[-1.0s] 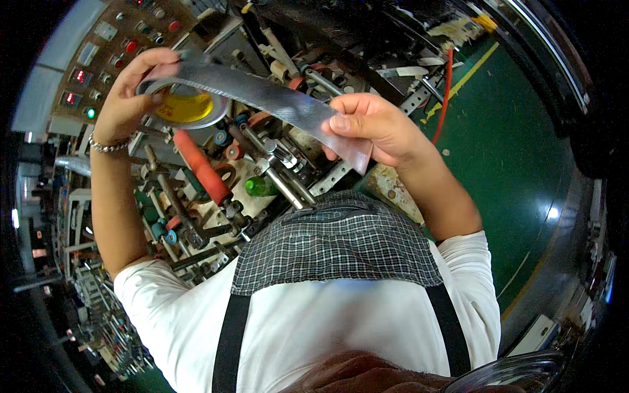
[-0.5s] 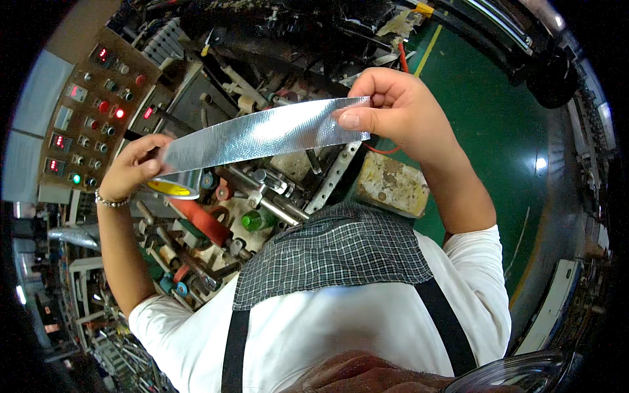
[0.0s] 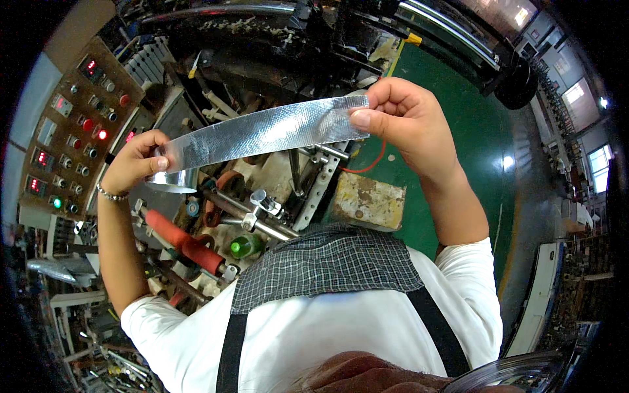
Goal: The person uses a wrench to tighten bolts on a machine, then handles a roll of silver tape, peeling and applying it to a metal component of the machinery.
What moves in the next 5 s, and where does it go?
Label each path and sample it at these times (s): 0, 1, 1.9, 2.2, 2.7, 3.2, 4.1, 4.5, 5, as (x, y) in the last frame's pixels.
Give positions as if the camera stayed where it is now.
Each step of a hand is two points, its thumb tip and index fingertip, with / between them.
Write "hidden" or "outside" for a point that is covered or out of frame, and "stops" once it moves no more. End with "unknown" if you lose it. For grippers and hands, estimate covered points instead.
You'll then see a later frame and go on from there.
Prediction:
roll of silver tape with yellow core: (172, 180) (101, 45) (143, 2) (116, 14) (121, 20) (131, 17) (131, 17) (139, 11) (120, 21)
left hand: (166, 162)/(165, 154) (127, 15)/(124, 17) outside outside outside outside outside outside outside
right hand: (355, 116)/(355, 110) outside (268, 16)/(276, 17) (290, 0)/outside outside outside outside outside outside

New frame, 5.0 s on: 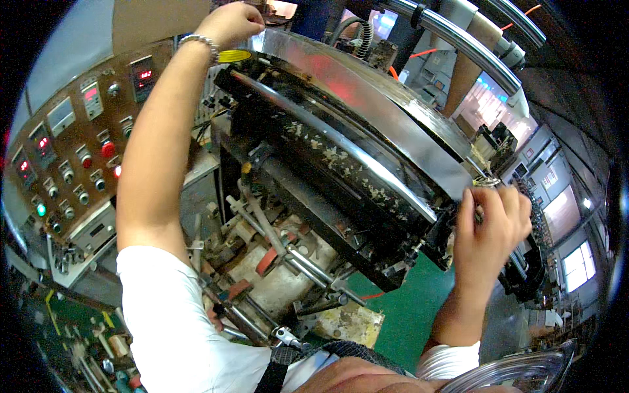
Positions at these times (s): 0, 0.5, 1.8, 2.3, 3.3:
roll of silver tape with yellow core: (233, 56) (377, 354) (422, 391) (406, 384) (381, 311)
left hand: (262, 30)/(257, 28) (401, 319)/(406, 310) (432, 374)/(426, 373) (418, 370)/(411, 366) (380, 282)/(378, 284)
right hand: (472, 199)/(480, 201) (479, 369)/(483, 313) (428, 375)/(435, 369) (422, 368)/(422, 361) (411, 283)/(411, 275)

